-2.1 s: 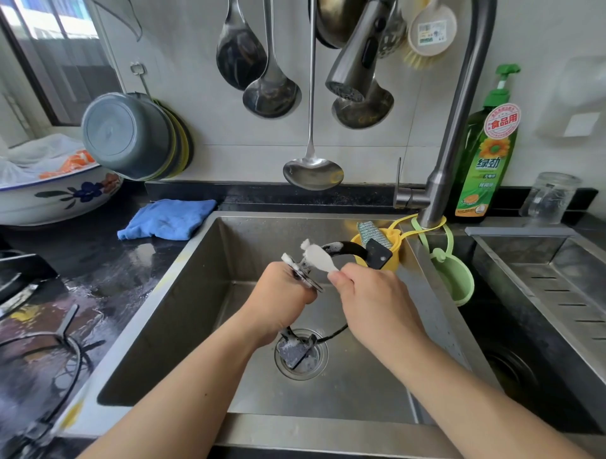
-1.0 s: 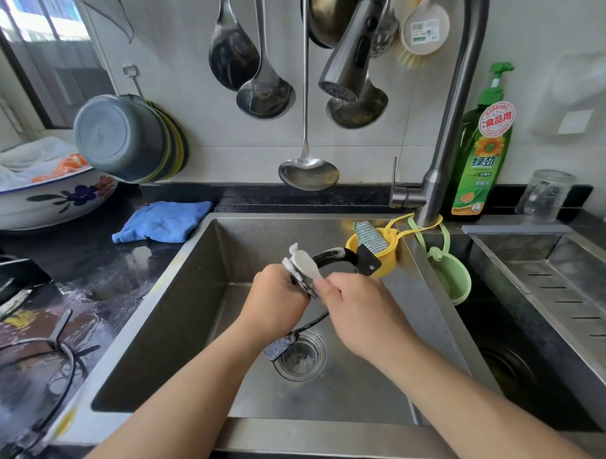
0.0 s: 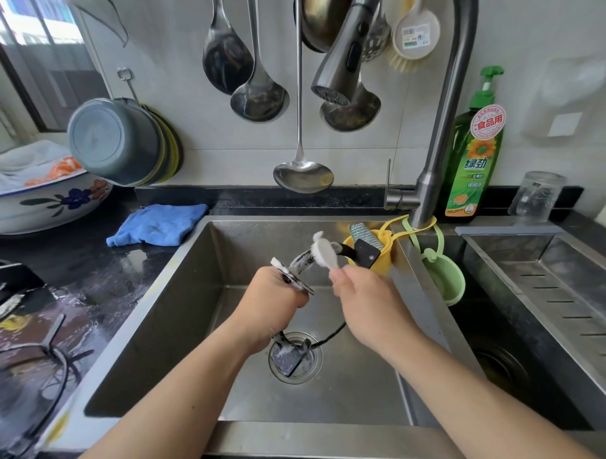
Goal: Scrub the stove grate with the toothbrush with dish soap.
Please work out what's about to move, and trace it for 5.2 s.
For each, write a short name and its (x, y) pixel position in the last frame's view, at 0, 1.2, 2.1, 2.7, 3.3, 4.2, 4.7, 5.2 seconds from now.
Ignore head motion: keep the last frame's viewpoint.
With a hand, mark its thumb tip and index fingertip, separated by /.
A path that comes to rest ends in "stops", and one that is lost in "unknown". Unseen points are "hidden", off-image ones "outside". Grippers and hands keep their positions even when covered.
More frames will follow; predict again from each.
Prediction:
black round stove grate: (319, 297) (319, 306) (316, 310) (313, 306) (311, 303) (317, 300) (319, 302) (318, 296)
white toothbrush: (334, 267) (388, 260) (360, 242) (315, 292) (327, 280) (350, 267) (356, 273) (354, 273)
left hand: (297, 305)/(287, 297) (302, 325)/(291, 307) (305, 300)/(297, 308) (298, 301)/(304, 309) (296, 291)/(293, 301) (305, 288)/(291, 305) (310, 284)/(291, 307) (308, 280)/(289, 303)
right hand: (334, 266)/(340, 295) (371, 269)/(365, 275) (364, 243)/(359, 275) (317, 292)/(329, 321) (329, 277)/(329, 309) (353, 265)/(356, 292) (352, 270)/(354, 297) (352, 271)/(354, 297)

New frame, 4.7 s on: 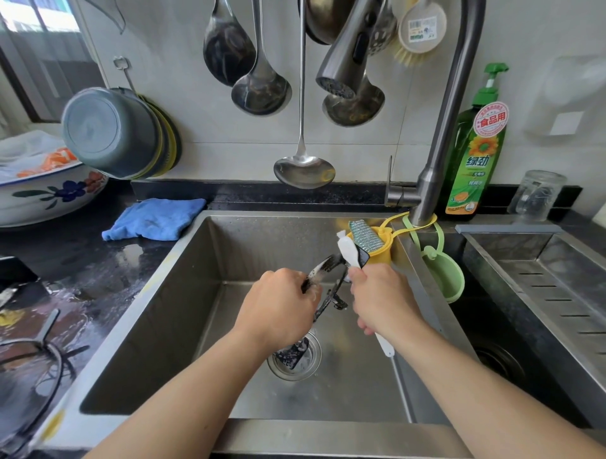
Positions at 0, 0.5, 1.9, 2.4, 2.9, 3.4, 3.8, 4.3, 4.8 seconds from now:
black round stove grate: (320, 298) (319, 293) (300, 294) (308, 301) (316, 305) (307, 301) (322, 304) (310, 297) (323, 296)
white toothbrush: (357, 270) (355, 270) (361, 278) (347, 273) (358, 257) (338, 276) (354, 261) (340, 268) (347, 253)
left hand: (311, 281)/(292, 304) (309, 276)/(290, 299) (300, 267)/(281, 296) (304, 270)/(290, 303) (314, 273)/(301, 307) (299, 265)/(298, 298) (321, 277)/(310, 310) (299, 259)/(299, 296) (316, 267)/(312, 302)
right hand: (353, 266)/(355, 294) (353, 267)/(354, 294) (365, 275)/(370, 300) (352, 270)/(355, 298) (368, 253)/(366, 275) (343, 275)/(346, 297) (357, 257)/(355, 281) (343, 265)/(342, 295) (349, 248)/(351, 286)

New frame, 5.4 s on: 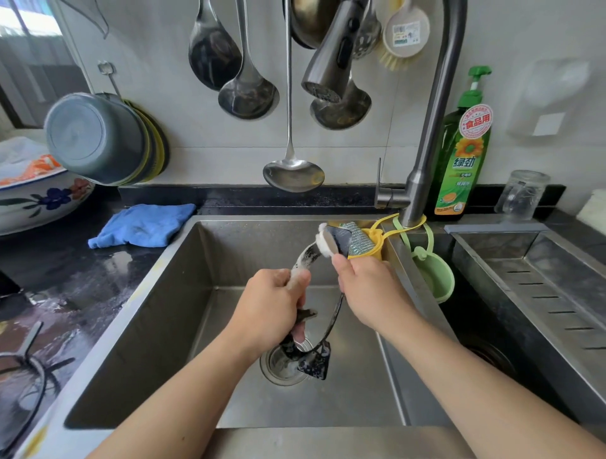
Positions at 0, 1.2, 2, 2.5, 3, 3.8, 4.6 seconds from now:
black round stove grate: (317, 301) (311, 301) (291, 318) (316, 280) (290, 294) (314, 280) (311, 271)
white toothbrush: (334, 254) (362, 238) (309, 269) (302, 276) (311, 295) (300, 282) (305, 281)
left hand: (307, 268)/(299, 304) (299, 265)/(292, 299) (286, 302)/(279, 308) (288, 288)/(294, 302) (266, 287)/(264, 295) (281, 282)/(292, 292) (280, 276)/(298, 277)
right hand: (337, 248)/(344, 288) (366, 233)/(368, 273) (305, 268)/(318, 305) (307, 278)/(327, 313) (316, 294)/(347, 323) (307, 283)/(319, 318) (306, 282)/(340, 318)

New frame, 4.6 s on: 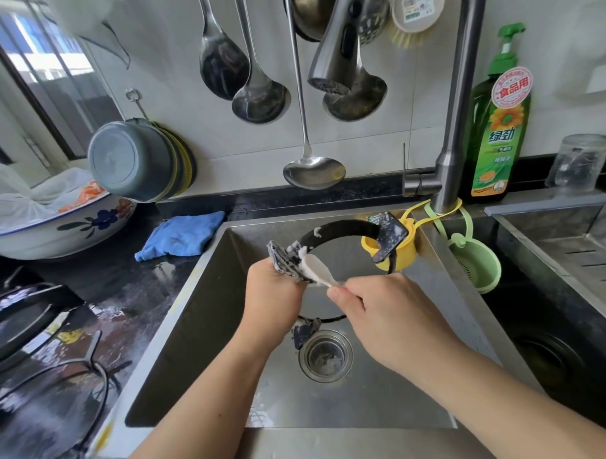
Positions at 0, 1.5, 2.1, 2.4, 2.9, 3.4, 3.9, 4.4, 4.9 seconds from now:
black round stove grate: (336, 270) (336, 285) (340, 284) (339, 285) (335, 282) (338, 282) (338, 284) (342, 292) (346, 312)
white toothbrush: (329, 281) (330, 272) (368, 248) (344, 259) (329, 271) (380, 248) (341, 259) (422, 232) (400, 246)
left hand: (306, 277)/(323, 277) (312, 281)/(310, 292) (313, 286)/(305, 290) (314, 285)/(307, 290) (311, 281)/(305, 290) (311, 284)/(301, 289) (312, 284)/(304, 289) (309, 291)/(300, 295) (304, 312)/(328, 293)
right hand: (330, 282)/(369, 317) (332, 274)/(365, 305) (369, 249)/(374, 283) (344, 259)/(361, 295) (333, 269)/(347, 302) (383, 245)/(383, 282) (343, 258)/(363, 291) (403, 228)/(409, 254) (383, 263)/(388, 276)

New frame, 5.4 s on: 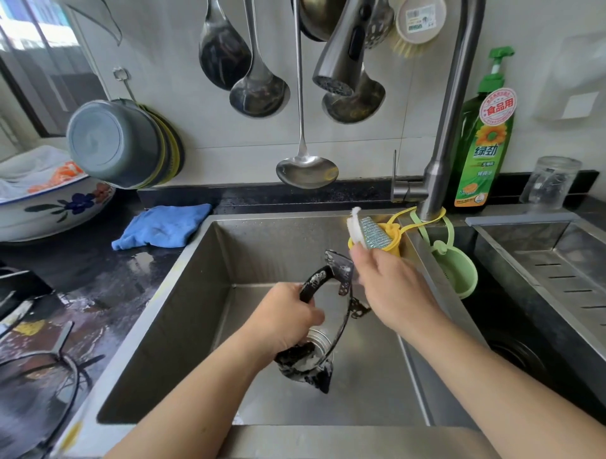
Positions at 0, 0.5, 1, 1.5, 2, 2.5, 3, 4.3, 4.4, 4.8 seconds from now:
black round stove grate: (320, 320) (315, 298) (312, 301) (320, 303) (320, 309) (319, 305) (307, 307) (320, 302) (322, 306) (298, 299)
white toothbrush: (361, 244) (334, 264) (326, 270) (338, 261) (356, 267) (352, 265) (342, 281) (349, 257) (345, 260) (355, 280)
left hand: (318, 319)/(307, 313) (309, 302)/(299, 294) (311, 306)/(299, 298) (317, 307)/(303, 296) (316, 275)/(315, 301) (317, 268)/(311, 296) (300, 268)/(300, 294) (303, 273)/(310, 292) (307, 276)/(311, 297) (294, 263)/(296, 287)
right hand: (358, 244)/(359, 279) (339, 265)/(347, 291) (330, 273)/(334, 299) (341, 263)/(361, 290) (363, 268)/(373, 288) (358, 262)/(371, 285) (348, 280)/(362, 302) (353, 258)/(366, 285) (348, 259)/(359, 284) (358, 280)/(371, 304)

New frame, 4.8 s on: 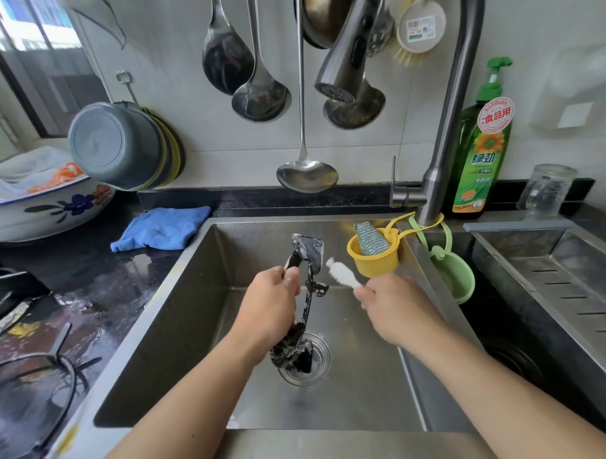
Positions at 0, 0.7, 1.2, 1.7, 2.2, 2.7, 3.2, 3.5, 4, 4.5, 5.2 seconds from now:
black round stove grate: (298, 303) (303, 337) (321, 313) (316, 308) (316, 306) (315, 331) (321, 320) (320, 312) (322, 317) (332, 308) (326, 310)
white toothbrush: (355, 284) (330, 275) (332, 269) (344, 266) (352, 267) (393, 319) (381, 272) (387, 271) (341, 252) (303, 275) (316, 268)
left hand: (295, 266)/(296, 291) (315, 318)/(318, 318) (311, 302)/(319, 310) (297, 293)/(292, 298) (300, 294)/(300, 299) (329, 332)/(339, 324) (257, 267)/(266, 287) (268, 242)/(287, 279) (272, 283)/(276, 293) (274, 274)/(287, 287) (270, 280)/(281, 289)
right hand: (358, 285)/(370, 308) (318, 283)/(338, 309) (333, 264)/(367, 292) (349, 263)/(372, 294) (358, 265)/(367, 296) (365, 312)/(368, 312) (360, 279)/(355, 293) (364, 272)/(354, 286) (347, 253)/(351, 280) (305, 276)/(304, 297) (317, 268)/(311, 288)

